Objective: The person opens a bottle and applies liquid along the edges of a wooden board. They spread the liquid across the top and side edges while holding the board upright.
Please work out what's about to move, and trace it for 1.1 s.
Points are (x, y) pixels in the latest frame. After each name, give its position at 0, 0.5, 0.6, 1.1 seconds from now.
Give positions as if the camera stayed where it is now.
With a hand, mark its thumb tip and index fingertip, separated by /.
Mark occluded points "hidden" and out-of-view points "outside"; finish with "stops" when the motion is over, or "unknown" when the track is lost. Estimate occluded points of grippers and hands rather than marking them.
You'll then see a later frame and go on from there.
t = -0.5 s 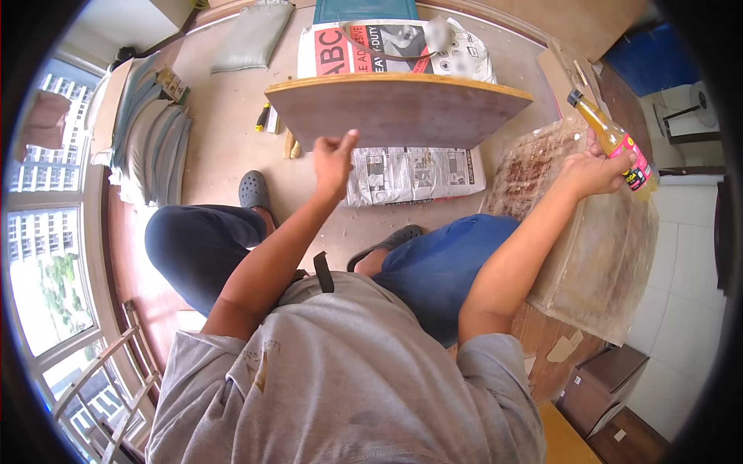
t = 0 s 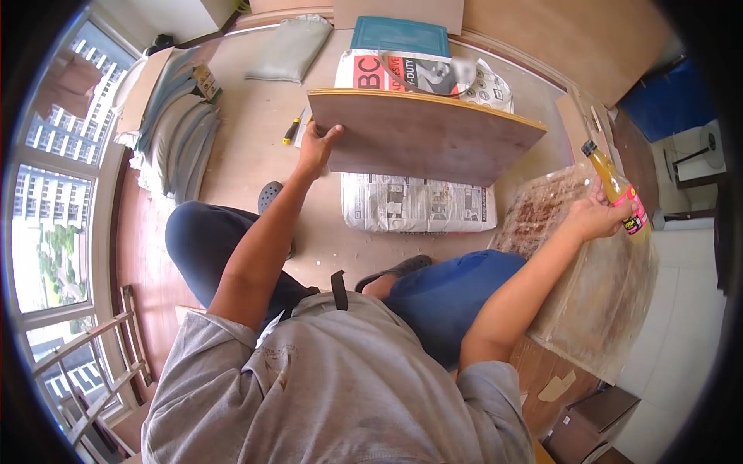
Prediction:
bottle of yellow liquid with pink label: (618, 191) (604, 180) (599, 177) (597, 175)
right hand: (636, 200)/(623, 184) (621, 197)/(614, 179) (622, 195)/(612, 177) (618, 188)/(608, 170)

